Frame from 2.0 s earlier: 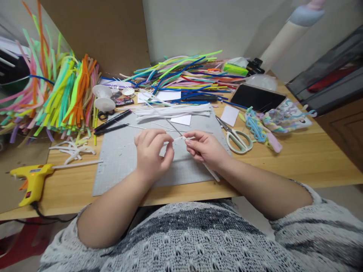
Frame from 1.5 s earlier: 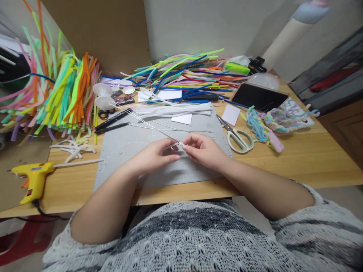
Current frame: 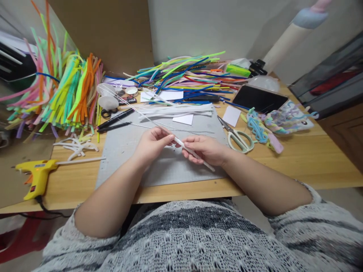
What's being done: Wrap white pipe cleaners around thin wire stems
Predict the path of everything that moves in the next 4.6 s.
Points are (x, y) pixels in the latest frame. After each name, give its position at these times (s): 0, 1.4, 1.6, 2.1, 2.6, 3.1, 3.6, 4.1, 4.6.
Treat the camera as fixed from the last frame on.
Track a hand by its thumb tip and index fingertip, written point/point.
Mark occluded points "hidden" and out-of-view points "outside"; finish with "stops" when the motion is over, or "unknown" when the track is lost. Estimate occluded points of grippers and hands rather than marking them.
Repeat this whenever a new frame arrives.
wire stems wrapped with white pipe cleaner: (175, 139) (170, 137) (172, 140) (173, 142) (173, 138) (173, 140) (174, 139) (169, 135) (166, 133)
left hand: (177, 136)/(174, 138) (176, 133)/(167, 137) (181, 139)/(175, 141) (182, 140)/(175, 143) (178, 136)/(177, 144) (178, 136)/(177, 144) (181, 140)/(179, 145) (164, 125)/(163, 132) (161, 124)/(161, 129)

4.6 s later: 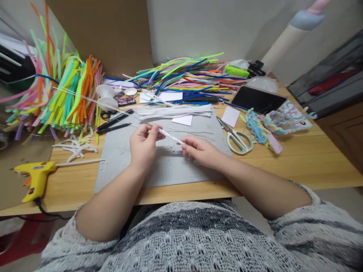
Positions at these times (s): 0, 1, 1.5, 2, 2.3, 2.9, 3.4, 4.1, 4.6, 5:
wire stems wrapped with white pipe cleaner: (166, 134) (180, 142) (175, 151) (181, 142) (182, 137) (183, 138) (180, 142) (180, 140) (179, 143) (178, 144)
left hand: (160, 125)/(160, 130) (183, 146)/(176, 144) (182, 153)/(180, 144) (181, 144)/(180, 144) (182, 142)/(180, 144) (181, 141)/(179, 142) (184, 145)/(177, 146) (184, 143)/(180, 145) (184, 149)/(178, 147) (185, 149)/(184, 143)
right hand: (182, 147)/(177, 146) (183, 145)/(181, 148) (178, 157)/(176, 159) (186, 149)/(183, 153) (185, 141)/(184, 144) (185, 139)/(181, 139) (183, 144)/(182, 151) (182, 146)/(186, 148) (182, 148)/(186, 151) (182, 149)/(185, 152)

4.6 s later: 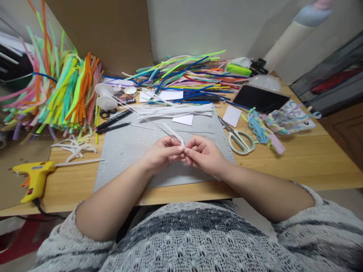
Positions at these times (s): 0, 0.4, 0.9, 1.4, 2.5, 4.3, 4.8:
wire stems wrapped with white pipe cleaner: (179, 143) (179, 144) (183, 142) (182, 143) (181, 152) (182, 144) (189, 138)
left hand: (185, 149)/(179, 148) (186, 150)/(185, 144) (184, 144)/(180, 147) (182, 148)/(183, 148) (180, 137)/(181, 136) unknown
right hand: (182, 149)/(186, 151) (182, 150)/(186, 152) (187, 144)/(187, 149) (185, 143)/(187, 146) (184, 154)/(182, 157) (184, 147)/(186, 151) (191, 141)/(192, 144)

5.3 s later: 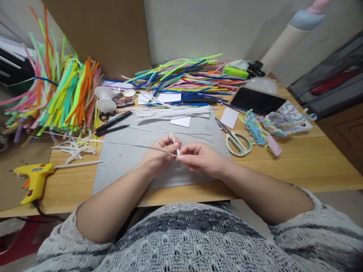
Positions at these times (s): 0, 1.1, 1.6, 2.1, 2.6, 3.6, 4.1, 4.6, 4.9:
wire stems wrapped with white pipe cleaner: (177, 156) (175, 158) (185, 142) (184, 139) (177, 153) (182, 142) (178, 149) (180, 150) (181, 143)
left hand: (180, 145)/(178, 145) (174, 146)/(173, 145) (173, 150)/(182, 139) (182, 153)/(184, 151) (172, 148)/(174, 145) (181, 155)/(184, 152) (172, 149)/(175, 145) (174, 148)/(182, 135) (179, 149)/(182, 149)
right hand: (178, 157)/(180, 160) (179, 161)/(180, 160) (185, 145)/(189, 150) (187, 142)/(187, 142) (181, 153)/(185, 155) (187, 144)/(185, 143) (183, 150)/(185, 153) (183, 151)/(188, 155) (185, 147)/(186, 149)

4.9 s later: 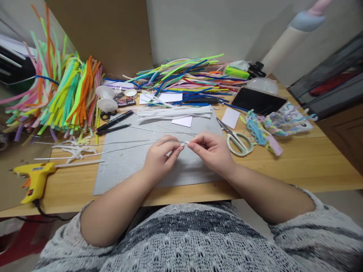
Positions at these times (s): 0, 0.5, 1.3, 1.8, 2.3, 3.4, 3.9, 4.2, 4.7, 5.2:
wire stems wrapped with white pipe cleaner: (184, 143) (181, 149) (179, 156) (182, 143) (180, 147) (155, 91) (171, 89) (174, 109) (171, 118) (164, 123)
left hand: (181, 149)/(184, 149) (179, 154)/(179, 156) (184, 151)/(180, 153) (181, 152)/(182, 151) (177, 147)/(178, 149) (162, 93)/(161, 96) (183, 104)/(178, 107) (187, 122)/(181, 123) (179, 128)/(178, 131) (177, 129)/(175, 132)
right hand: (187, 146)/(188, 148) (185, 153)/(183, 151) (182, 159)/(183, 162) (187, 146)/(182, 144) (185, 149)/(182, 148) (178, 102)/(176, 97) (178, 107)/(185, 120) (182, 121)/(187, 134) (178, 127)/(183, 138) (180, 134)/(186, 144)

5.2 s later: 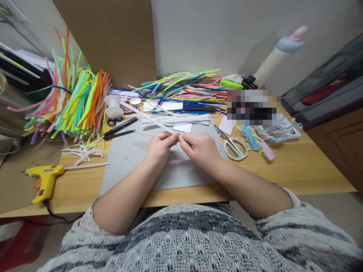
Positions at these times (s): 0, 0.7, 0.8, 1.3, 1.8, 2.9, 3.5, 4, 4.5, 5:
wire stems wrapped with white pipe cleaner: (168, 129) (167, 127) (166, 127) (164, 128) (169, 126) (169, 125) (168, 126) (167, 126) (170, 124) (171, 123)
left hand: (180, 134)/(177, 138) (177, 131)/(174, 137) (176, 131)/(174, 136) (172, 129)/(171, 132) (177, 131)/(177, 133) (176, 132)/(173, 136) (177, 133)/(174, 136) (176, 132)/(174, 134) (177, 132)/(175, 136) (180, 135)/(179, 134)
right hand: (181, 139)/(187, 149) (180, 139)/(178, 141) (180, 140)/(177, 142) (179, 143)/(177, 145) (179, 138)/(181, 140) (177, 137)/(177, 143) (179, 138)/(176, 138) (178, 140)/(177, 138) (176, 137)/(177, 141) (178, 134)/(182, 140)

